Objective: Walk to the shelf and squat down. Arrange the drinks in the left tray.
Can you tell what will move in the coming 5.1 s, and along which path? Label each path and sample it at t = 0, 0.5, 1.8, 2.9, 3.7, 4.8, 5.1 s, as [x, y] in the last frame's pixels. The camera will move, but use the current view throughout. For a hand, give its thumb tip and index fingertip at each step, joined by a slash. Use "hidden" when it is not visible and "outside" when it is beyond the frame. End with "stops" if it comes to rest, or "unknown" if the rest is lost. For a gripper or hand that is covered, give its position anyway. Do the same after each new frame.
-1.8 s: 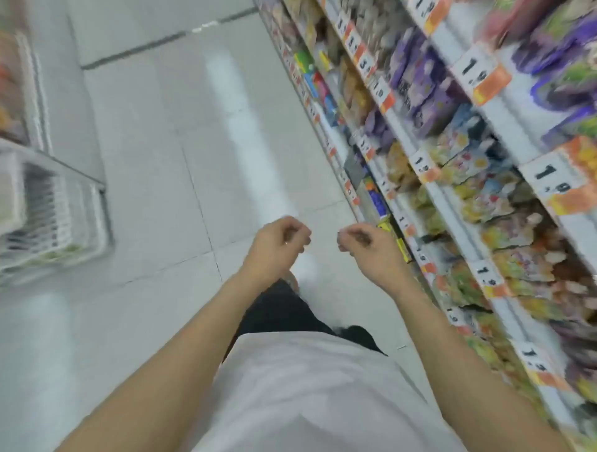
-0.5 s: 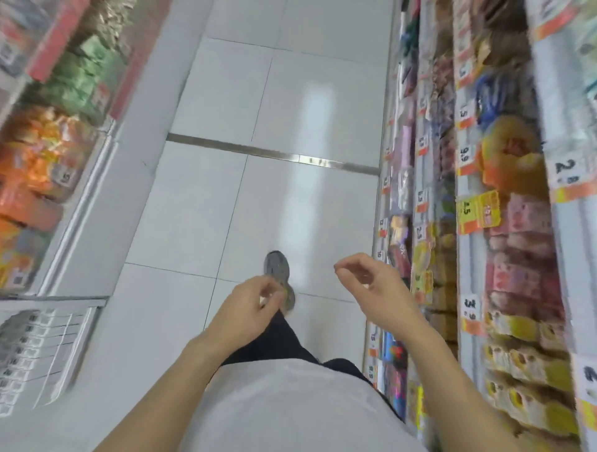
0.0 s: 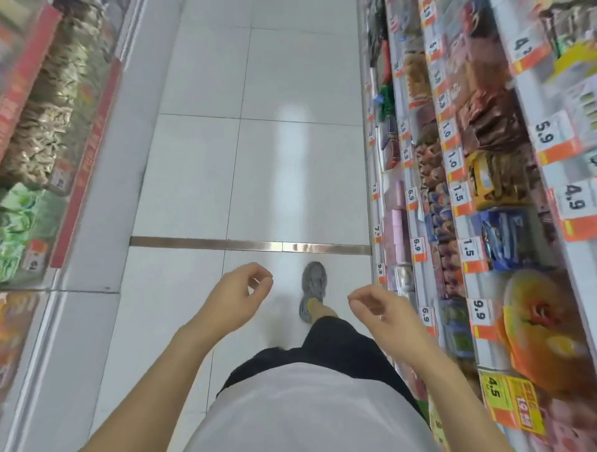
left hand: [269, 279]/[273, 284] [266, 53]/[268, 58] outside outside outside outside outside
right hand: [351, 301]/[347, 302] [309, 31]/[306, 31] outside outside outside outside outside

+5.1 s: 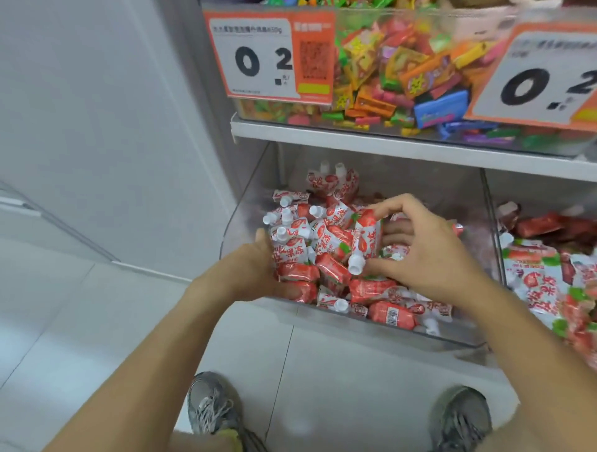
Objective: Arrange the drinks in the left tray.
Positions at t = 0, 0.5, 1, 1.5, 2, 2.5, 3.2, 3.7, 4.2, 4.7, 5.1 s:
red and white jelly drink pouch: [366, 238] [347, 247] [412, 258] [412, 258] [412, 258] [412, 258] [412, 258] [412, 258] [412, 258] hidden hidden
red and white jelly drink pouch: [331, 239] [331, 239] [350, 229] [318, 215] [357, 232] hidden hidden hidden hidden hidden hidden
red and white jelly drink pouch: [297, 274] [286, 275] [289, 279] [265, 280] [273, 275] [279, 279] [278, 272] [274, 287] stops
red and white jelly drink pouch: hidden hidden hidden hidden hidden hidden [286, 228] [298, 221] [289, 231] [286, 218] [276, 229]
left hand: [304, 293]/[277, 243] [296, 282]/[289, 266] [282, 280]/[280, 274] [269, 274]/[270, 266] [286, 289]/[274, 239] [288, 289]/[288, 269] [288, 273]/[272, 239] [292, 245]/[280, 196] [273, 243]/[267, 251] [293, 244]/[281, 243] [293, 277]/[274, 242]
right hand: [357, 272]/[370, 214] [380, 263]/[327, 231] [302, 267]/[285, 230] [338, 212]/[336, 206] [286, 276]/[287, 275] [271, 248]/[262, 209] [283, 248]/[291, 221] [304, 238]/[299, 210] [301, 246]/[271, 219] [280, 218]/[277, 194] [281, 213]/[274, 196]

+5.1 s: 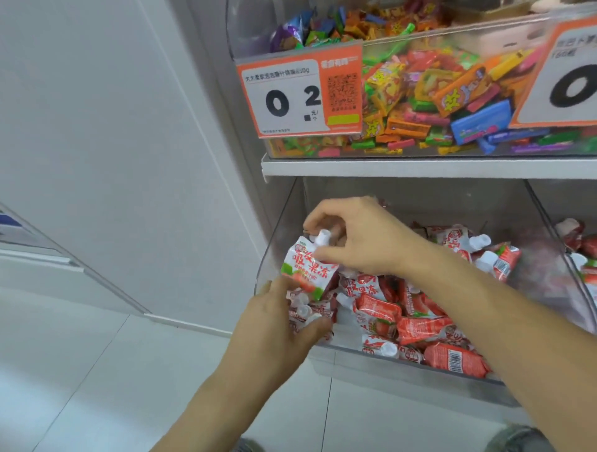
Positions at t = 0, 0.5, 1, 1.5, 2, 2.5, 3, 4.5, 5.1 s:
red and white jelly drink pouch: [310, 266] [285, 299] [273, 302] [297, 266] [310, 281] [300, 287] stops
red and white jelly drink pouch: hidden hidden hidden hidden [317, 216] [311, 254] [321, 239] [312, 258] [309, 263]
left hand: [334, 318]/[309, 279] [309, 318]/[286, 288] [298, 321]/[276, 293] [321, 277]/[298, 258] [328, 299]/[312, 274] [323, 316]/[308, 303] [326, 316]/[309, 300] [325, 312]/[309, 304] [325, 310]/[308, 293]
right hand: [314, 249]/[306, 231] [323, 254]/[313, 235] [304, 269]/[301, 264] [335, 281]/[300, 249] [320, 224]/[317, 221] [318, 269]/[316, 252] [324, 249]/[321, 232] [318, 259]/[332, 256] [319, 259]/[336, 263]

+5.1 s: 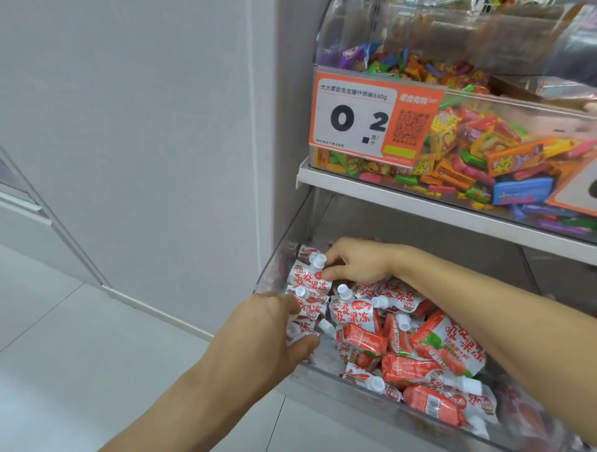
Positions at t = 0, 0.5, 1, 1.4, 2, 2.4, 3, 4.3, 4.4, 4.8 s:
red and white jelly drink pouch: hidden hidden hidden hidden [331, 257] [329, 256] [316, 255] stops
right hand: [317, 275]/[333, 283] [309, 261]/[305, 249] [309, 276]/[299, 257] [284, 262]/[305, 275] [328, 262]/[329, 248] [335, 266]/[331, 260] [303, 239]/[315, 245] [322, 234]/[328, 226] [312, 241]/[320, 241] [311, 239]/[323, 248]

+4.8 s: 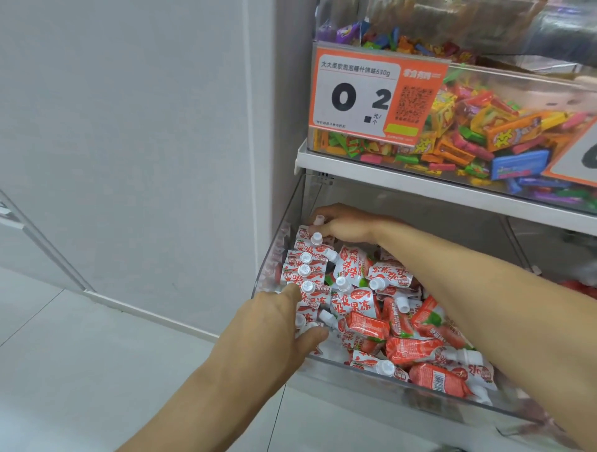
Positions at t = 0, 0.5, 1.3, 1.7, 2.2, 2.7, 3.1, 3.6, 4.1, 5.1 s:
red and white jelly drink pouch: [351, 263] [357, 265] [320, 217] [327, 223] [314, 226] stops
red and white jelly drink pouch: [380, 367] [380, 367] [380, 367] [380, 367] [380, 367] [380, 367] [384, 368] [399, 368] [422, 362] [389, 374]
red and white jelly drink pouch: [365, 331] [365, 331] [365, 331] [365, 331] [365, 331] [365, 331] [365, 331] [361, 341] [379, 319] [368, 348]
left hand: [335, 317]/[311, 288] [337, 318]/[315, 289] [334, 319]/[313, 288] [336, 312]/[313, 282] [317, 325]/[301, 305] [306, 320]/[300, 294] [381, 345]/[382, 304] [347, 356]/[356, 328] [383, 317]/[377, 303] [405, 376]/[387, 333]
right hand: [307, 227]/[319, 236] [353, 285]/[346, 254] [334, 223]/[335, 212] [329, 226]/[325, 220] [313, 224]/[308, 224] [355, 361]/[343, 297] [383, 358]/[384, 358] [421, 355]/[418, 351] [436, 334]/[446, 335] [438, 368]/[416, 309]

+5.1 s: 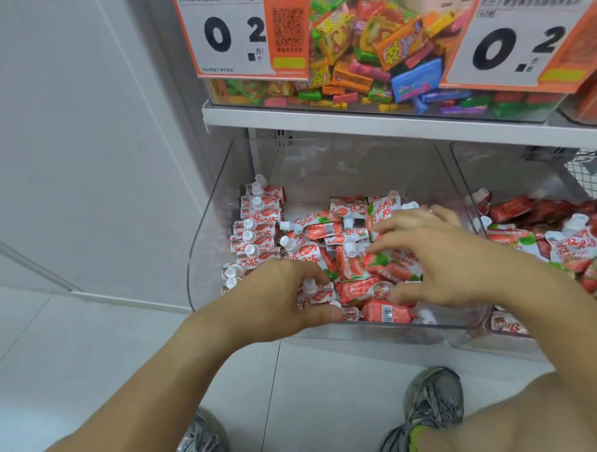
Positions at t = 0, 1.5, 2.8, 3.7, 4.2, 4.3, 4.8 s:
red and white jelly drink pouch: [308, 253] [322, 265] [310, 278] stops
red and white jelly drink pouch: hidden [301, 236] [305, 236] [238, 223] [239, 218] stops
red and white jelly drink pouch: [318, 226] [318, 226] [329, 220] [296, 232] [313, 198] [312, 198] [301, 224]
left hand: [344, 311]/[333, 277] [304, 225]/[296, 215] [300, 220]/[298, 219] [254, 220]/[240, 210] [256, 215]/[238, 209] [257, 215]/[239, 208] [258, 213]/[240, 204]
right hand: [380, 299]/[359, 250] [321, 263]/[332, 248] [323, 223]/[322, 216] [295, 252]/[302, 221] [305, 211]/[302, 182] [312, 207]/[312, 184] [303, 232]/[305, 210]

